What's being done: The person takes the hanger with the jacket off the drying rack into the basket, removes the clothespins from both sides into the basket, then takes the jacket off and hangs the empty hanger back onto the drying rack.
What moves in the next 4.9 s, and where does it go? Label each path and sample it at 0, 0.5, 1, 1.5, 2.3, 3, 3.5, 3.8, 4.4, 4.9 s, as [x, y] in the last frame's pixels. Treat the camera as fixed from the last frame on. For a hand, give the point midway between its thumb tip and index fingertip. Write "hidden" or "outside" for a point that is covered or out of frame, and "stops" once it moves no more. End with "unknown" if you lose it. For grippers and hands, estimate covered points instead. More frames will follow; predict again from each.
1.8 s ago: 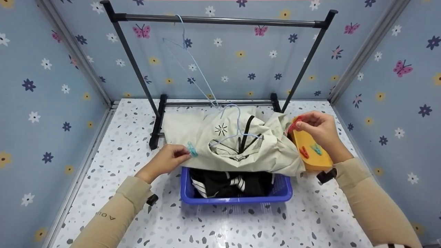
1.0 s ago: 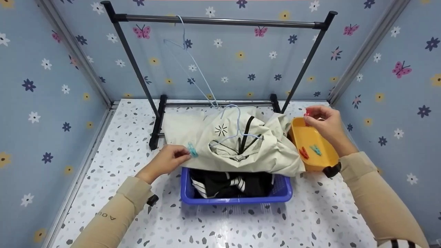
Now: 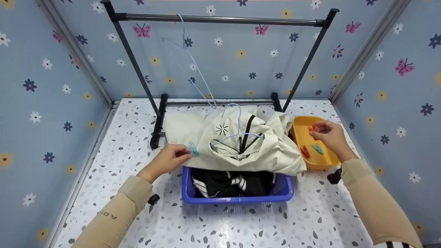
red clothespin: [314, 128] [313, 139] [309, 148] [311, 151] stops
right hand: [306, 126] [305, 137] [305, 145] [305, 140] [293, 122] [273, 111] [256, 108] [245, 110] [221, 118] [204, 128]

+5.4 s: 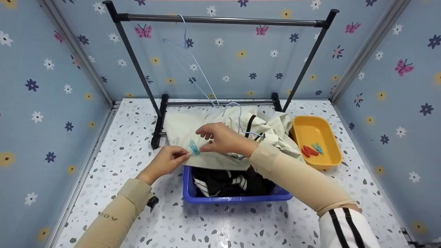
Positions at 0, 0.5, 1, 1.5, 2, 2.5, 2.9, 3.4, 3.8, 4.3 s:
teal clothespin: [194, 147] [193, 146] [192, 146] [193, 144] [195, 133] [208, 125] [221, 120] [238, 115] [252, 113] [269, 111]
right hand: [194, 138] [187, 142] [187, 144] [185, 139] [188, 132] [200, 125] [214, 119] [231, 114] [244, 113] [260, 110]

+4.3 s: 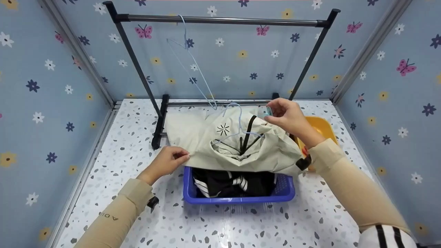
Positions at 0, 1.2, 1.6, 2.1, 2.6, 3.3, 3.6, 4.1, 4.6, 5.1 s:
teal clothespin: [269, 112] [304, 115] [311, 123] [315, 135] [313, 147] [312, 155] [312, 155] [312, 155] [312, 155] hidden
right hand: [261, 110] [295, 114] [302, 120] [305, 132] [305, 144] [305, 137] [303, 128] [293, 118] [278, 114] [259, 118]

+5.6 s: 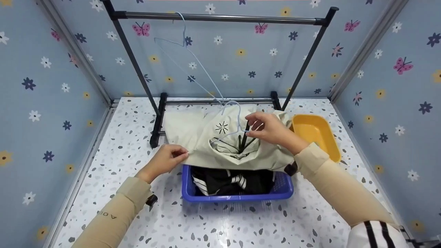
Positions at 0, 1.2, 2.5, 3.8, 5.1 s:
light blue wire hanger: [238, 132] [244, 131] [253, 126] [255, 126] [257, 121]
left hand: [184, 153] [189, 146] [187, 147] [188, 146] [193, 145]
right hand: [241, 124] [241, 125] [252, 117] [254, 117] [257, 111]

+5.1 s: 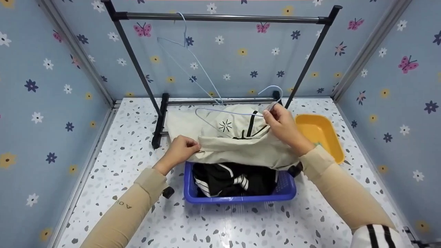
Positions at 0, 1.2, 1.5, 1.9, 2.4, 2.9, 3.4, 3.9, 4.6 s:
light blue wire hanger: [259, 122] [235, 70] [256, 64] [259, 64] [253, 55] [250, 61] [247, 64] [248, 67] [250, 70]
left hand: [195, 145] [199, 156] stops
right hand: [259, 111] [243, 52] [260, 44] [264, 44] [256, 36] [250, 42] [250, 56] [256, 69] [264, 87]

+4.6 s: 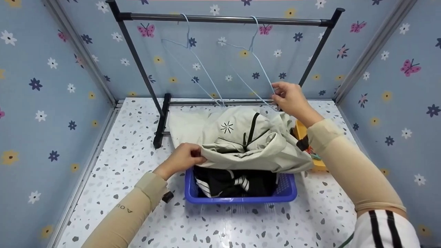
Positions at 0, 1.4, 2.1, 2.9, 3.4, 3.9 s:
light blue wire hanger: [252, 72] [224, 68] [221, 69] stops
left hand: [200, 156] [200, 155] [200, 150] [199, 147] [195, 139] [200, 145]
right hand: [265, 89] [244, 86] [264, 122] [272, 149] [273, 142] [258, 135]

